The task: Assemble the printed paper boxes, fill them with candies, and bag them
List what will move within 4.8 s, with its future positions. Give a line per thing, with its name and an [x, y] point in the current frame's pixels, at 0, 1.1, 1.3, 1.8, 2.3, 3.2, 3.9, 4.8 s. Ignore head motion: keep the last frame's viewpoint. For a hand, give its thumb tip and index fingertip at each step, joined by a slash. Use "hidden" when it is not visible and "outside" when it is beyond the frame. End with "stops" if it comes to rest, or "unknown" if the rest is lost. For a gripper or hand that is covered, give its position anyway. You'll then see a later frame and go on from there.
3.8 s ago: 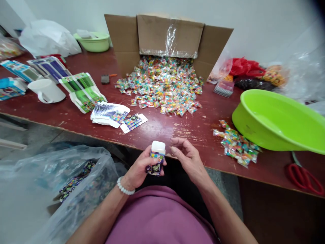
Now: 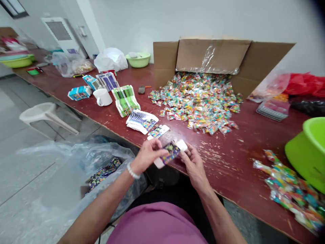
purple printed paper box: [170, 152] [179, 167] [178, 167] [173, 179] [171, 177] [172, 181] [166, 162] [170, 177]
left hand: [167, 149]/[160, 148] [181, 169]/[172, 152] [179, 169]/[174, 153] [177, 168]/[172, 160] [173, 155]/[183, 162] [176, 167]/[177, 163] [168, 169]/[163, 165] [172, 160]/[181, 170]
right hand: [181, 152]/[182, 145] [184, 161]/[186, 155] [185, 162]/[187, 156] [182, 166]/[181, 164] [180, 168]/[178, 169] [202, 137]/[203, 130] [199, 153]/[197, 150] [180, 165]/[175, 168]

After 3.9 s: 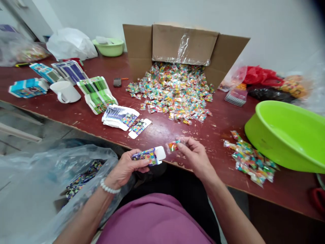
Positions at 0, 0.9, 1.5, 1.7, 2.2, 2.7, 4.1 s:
purple printed paper box: [149, 157] [152, 171] [152, 171] [150, 170] [147, 170] hidden hidden
purple printed paper box: [140, 127] [140, 127] [140, 127] [140, 127] [140, 127] [140, 127] [153, 173]
left hand: [150, 163]/[145, 160] [153, 154]/[164, 161] [153, 151]/[160, 159] [152, 147]/[159, 156] [152, 150]/[161, 153] [92, 156]/[90, 153] [160, 186]/[164, 182]
right hand: [178, 143]/[177, 141] [161, 157]/[157, 161] [159, 158]/[160, 160] [159, 163]/[157, 163] [153, 162]/[151, 162] [165, 148]/[164, 145] [160, 158]/[159, 144]

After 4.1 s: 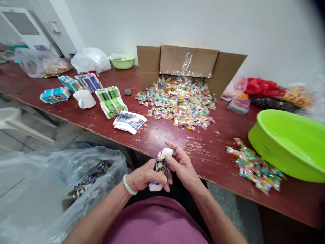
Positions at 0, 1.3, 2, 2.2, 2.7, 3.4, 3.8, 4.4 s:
purple printed paper box: [160, 169] [165, 166] [163, 164] [161, 165] [161, 165] [161, 163] [156, 149] [165, 167]
clear-wrapped colorful candy: hidden hidden hidden hidden hidden [193, 126] [180, 141] hidden
left hand: [167, 180]/[170, 178] [166, 157]/[160, 147] [159, 148]/[170, 156] [158, 148]/[167, 150] [160, 147]/[169, 150] [164, 160]/[162, 153] [156, 149]/[151, 141] [170, 173]/[172, 162]
right hand: [167, 155]/[166, 144] [171, 152]/[171, 153] [166, 151]/[167, 153] [166, 152]/[166, 156] [166, 153]/[163, 155] [190, 127]/[193, 127] [182, 142]/[183, 143] [171, 156]/[168, 154]

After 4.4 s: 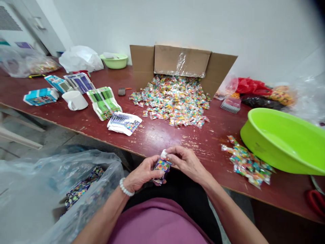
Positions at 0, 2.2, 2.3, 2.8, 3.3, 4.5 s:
purple printed paper box: [133, 125] [133, 125] [133, 125] [133, 125] [155, 142] [164, 157]
right hand: [168, 157]/[164, 155] [181, 145]/[179, 143] [180, 146]/[178, 145] [180, 147]/[177, 146] [170, 146]/[171, 140] [167, 150]/[171, 140]

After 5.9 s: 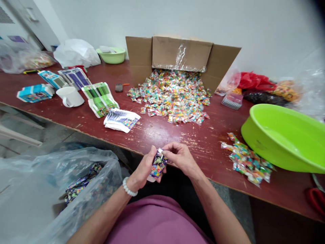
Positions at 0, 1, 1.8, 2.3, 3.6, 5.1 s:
purple printed paper box: [158, 165] [148, 151] [163, 159] [157, 163] [156, 166] hidden
clear-wrapped colorful candy: hidden [176, 118] [166, 146] hidden hidden hidden
left hand: [155, 147]/[167, 163] [151, 145]/[146, 137] [164, 164]/[165, 154] [158, 148]/[165, 154] [155, 146]/[165, 159] [132, 131]/[125, 125]
right hand: [161, 152]/[162, 152] [177, 120]/[175, 119] [168, 142]/[168, 146] [163, 152]/[163, 143] [159, 154]/[159, 154] [161, 149]/[161, 147]

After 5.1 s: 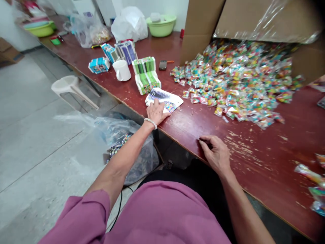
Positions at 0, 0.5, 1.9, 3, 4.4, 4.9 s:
purple printed paper box: [172, 106] [178, 102] [211, 150] [203, 162] [183, 146] [198, 150]
clear-wrapped colorful candy: hidden hidden hidden hidden [210, 130] [209, 148]
left hand: [171, 113]/[164, 104] [170, 110]/[168, 103] [206, 153]/[195, 134] [198, 138]/[206, 145] [181, 142]/[175, 133] [194, 152]/[188, 143]
right hand: [202, 141]/[201, 138] [203, 140]/[201, 138] [213, 143]/[216, 136] [210, 148]/[207, 151] [212, 133]/[208, 132] [214, 145]/[210, 144]

